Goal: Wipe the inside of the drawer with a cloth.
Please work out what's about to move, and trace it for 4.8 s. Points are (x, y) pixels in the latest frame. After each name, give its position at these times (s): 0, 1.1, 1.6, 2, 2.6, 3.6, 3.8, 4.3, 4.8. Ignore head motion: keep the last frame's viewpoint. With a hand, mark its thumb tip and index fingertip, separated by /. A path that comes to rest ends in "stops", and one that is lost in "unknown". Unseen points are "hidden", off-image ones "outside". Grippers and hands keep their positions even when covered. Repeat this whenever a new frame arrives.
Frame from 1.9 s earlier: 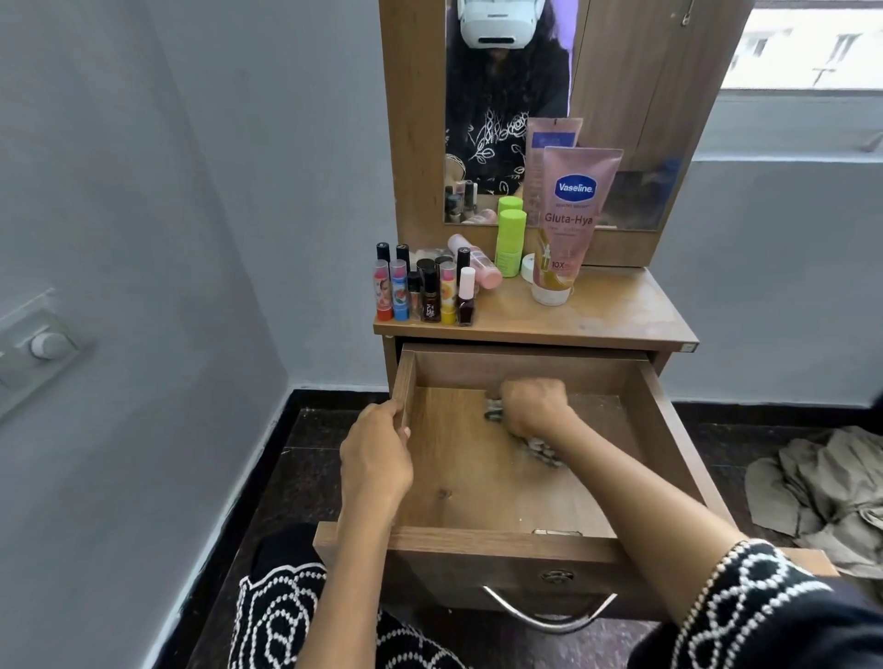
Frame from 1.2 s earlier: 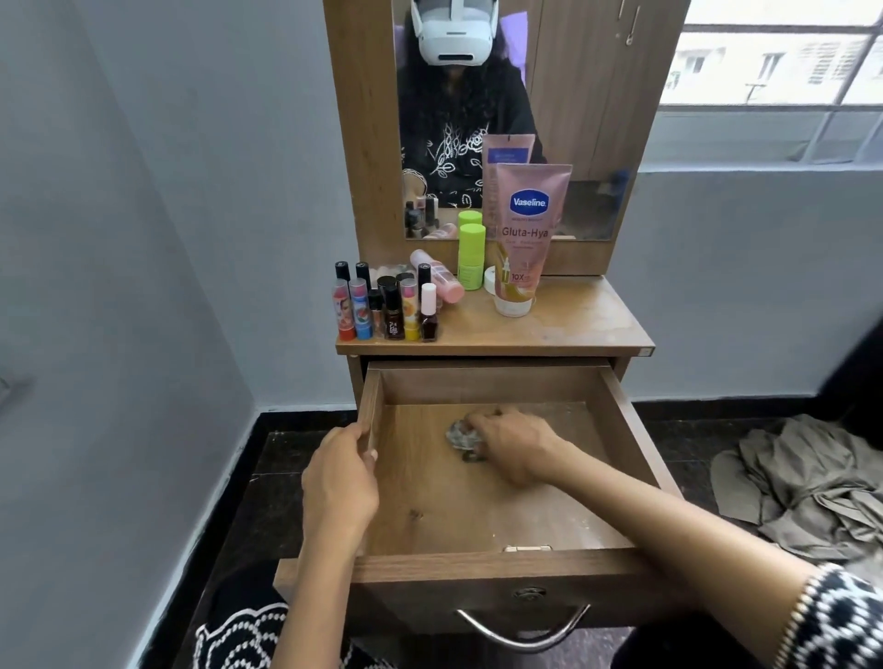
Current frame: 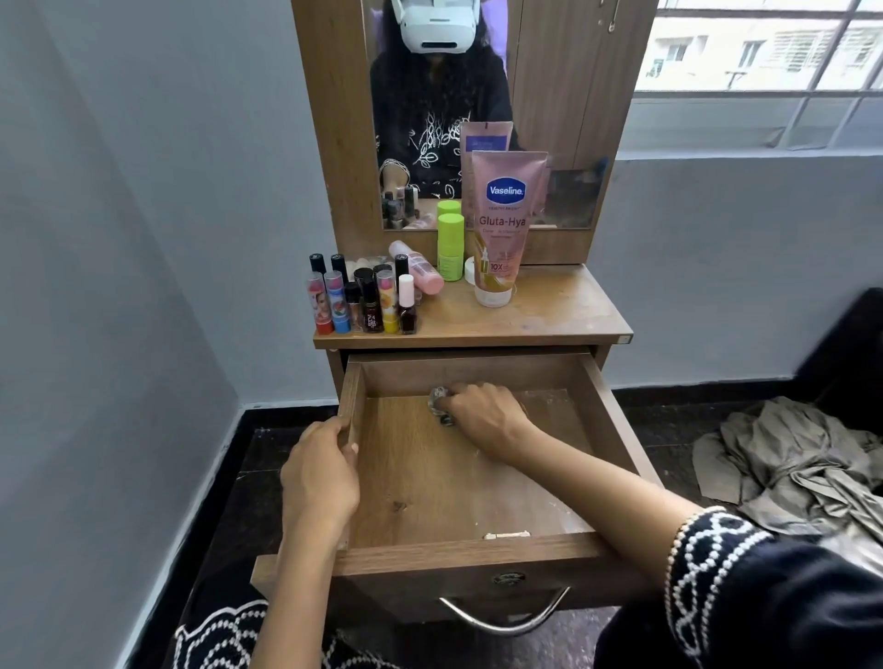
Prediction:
grey checked cloth: (441, 406) (484, 426) (489, 426) (506, 400) (560, 486) (526, 445) (535, 457) (548, 485) (537, 449)
right hand: (458, 402)/(444, 398) (495, 413)/(489, 403) (510, 426)/(482, 425) (527, 401)/(525, 390) (554, 429)/(559, 394) (545, 399)/(547, 394) (551, 408)/(561, 411) (569, 435)/(579, 431) (535, 406)/(563, 403)

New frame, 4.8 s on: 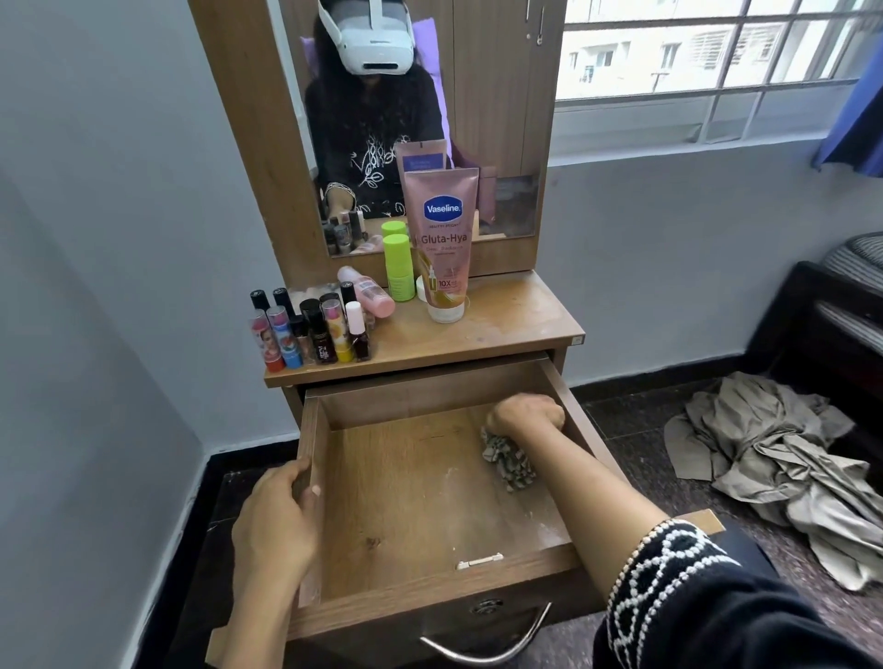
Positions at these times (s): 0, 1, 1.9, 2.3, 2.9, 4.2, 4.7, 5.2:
grey checked cloth: (508, 459) (502, 457) (504, 451) (503, 453) (428, 470) (398, 431) (401, 489) (468, 465)
right hand: (500, 416)/(529, 409) (507, 422)/(539, 416) (495, 410)/(521, 419) (484, 417)/(521, 413) (452, 464)/(407, 479) (364, 456)/(342, 428) (418, 495)/(380, 497) (494, 460)/(447, 461)

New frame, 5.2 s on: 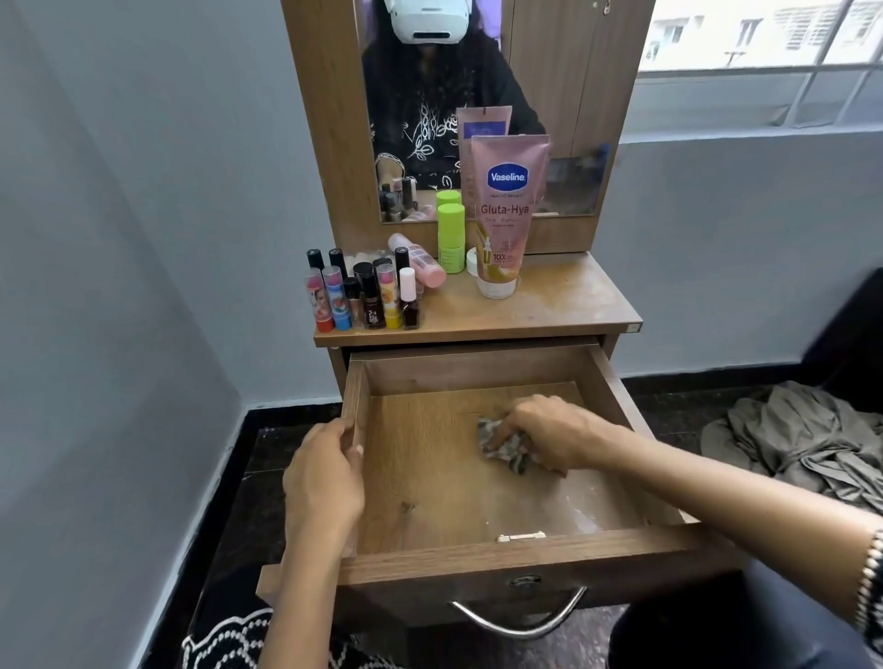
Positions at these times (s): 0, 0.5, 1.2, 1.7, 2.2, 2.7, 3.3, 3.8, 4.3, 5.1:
grey checked cloth: (506, 444) (459, 434) (471, 449) (516, 426) (486, 448) (432, 498) (426, 460) (413, 473) (405, 508) (462, 455)
right hand: (534, 442)/(485, 438) (469, 437)/(443, 418) (487, 442)/(447, 447) (536, 423)/(492, 425) (454, 423)/(464, 400) (447, 513)/(417, 514) (437, 473)/(412, 475) (417, 485)/(394, 491) (419, 532)/(375, 546) (481, 471)/(468, 481)

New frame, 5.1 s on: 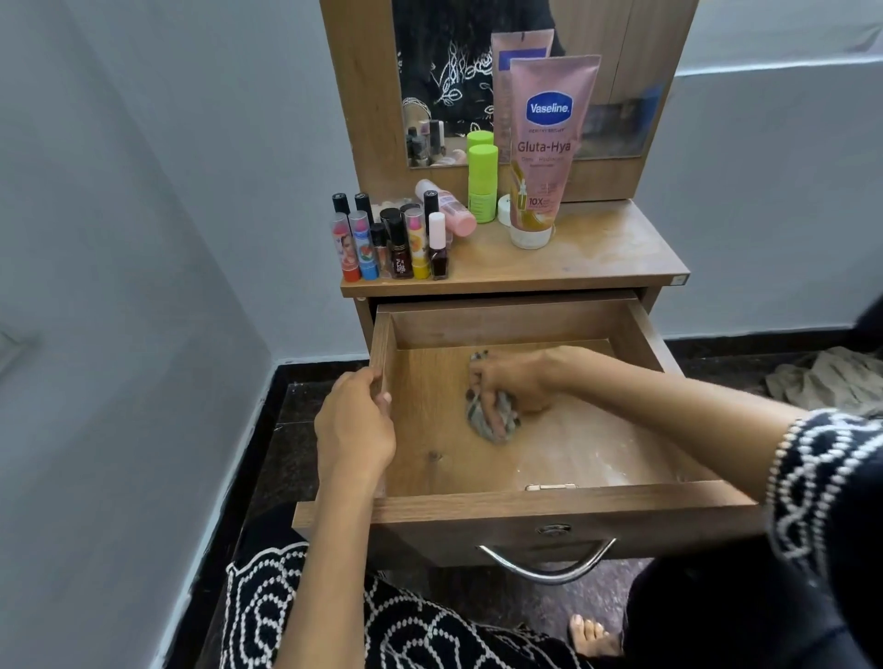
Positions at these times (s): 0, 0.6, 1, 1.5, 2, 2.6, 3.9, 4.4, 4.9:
grey checked cloth: (490, 408) (515, 399) (553, 405) (545, 417) (526, 384) (527, 429) (529, 461) (503, 416) (544, 403)
right hand: (509, 424)/(496, 434) (540, 401)/(516, 416) (561, 416)/(524, 416) (544, 425)/(505, 409) (534, 396)/(493, 366) (535, 441)/(493, 418) (551, 478)/(504, 453) (491, 434)/(472, 389) (555, 431)/(512, 392)

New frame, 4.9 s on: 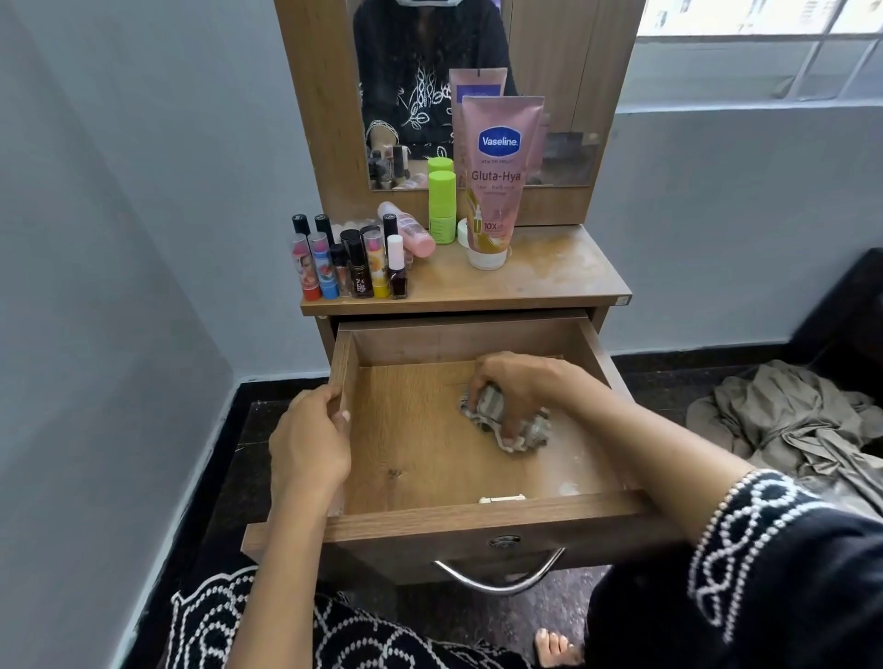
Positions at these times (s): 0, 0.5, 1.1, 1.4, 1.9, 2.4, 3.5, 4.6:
grey checked cloth: (501, 418) (509, 447) (508, 451) (481, 447) (521, 400) (556, 431) (544, 396) (528, 410)
right hand: (510, 446)/(471, 408) (510, 469)/(480, 432) (515, 476)/(480, 445) (477, 465)/(447, 432) (526, 422)/(492, 392) (565, 432)/(531, 427) (518, 389)/(532, 385) (508, 397)/(519, 379)

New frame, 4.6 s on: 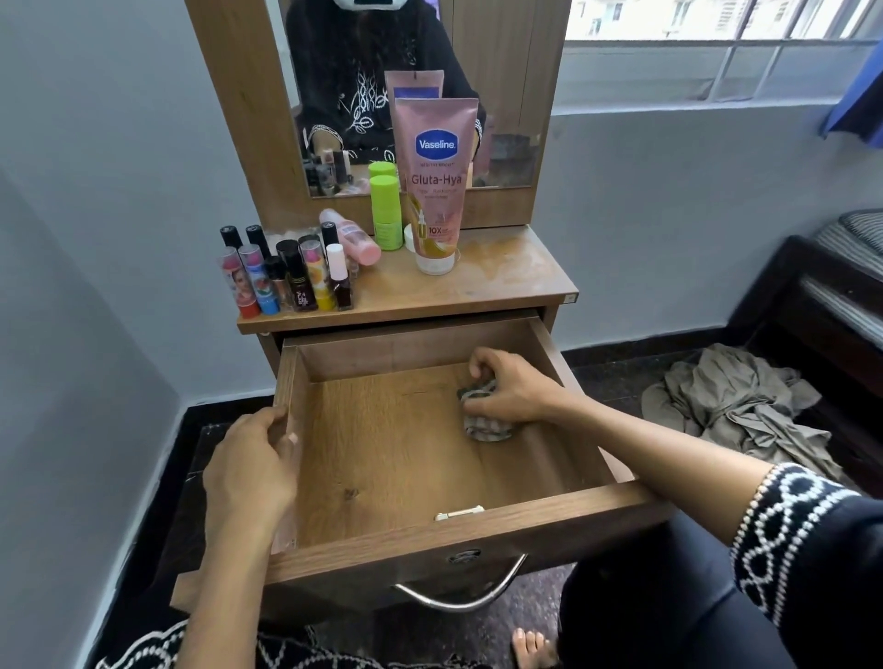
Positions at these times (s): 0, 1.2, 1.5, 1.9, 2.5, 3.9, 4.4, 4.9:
grey checked cloth: (486, 415) (516, 474) (505, 435) (498, 417) (516, 485) (509, 405) (526, 471) (492, 384)
right hand: (465, 404)/(475, 384) (500, 432)/(515, 412) (504, 376)/(508, 358) (495, 378)/(507, 377) (519, 451)/(530, 444) (520, 400)/(490, 390) (566, 484)/(514, 458) (499, 364)/(473, 365)

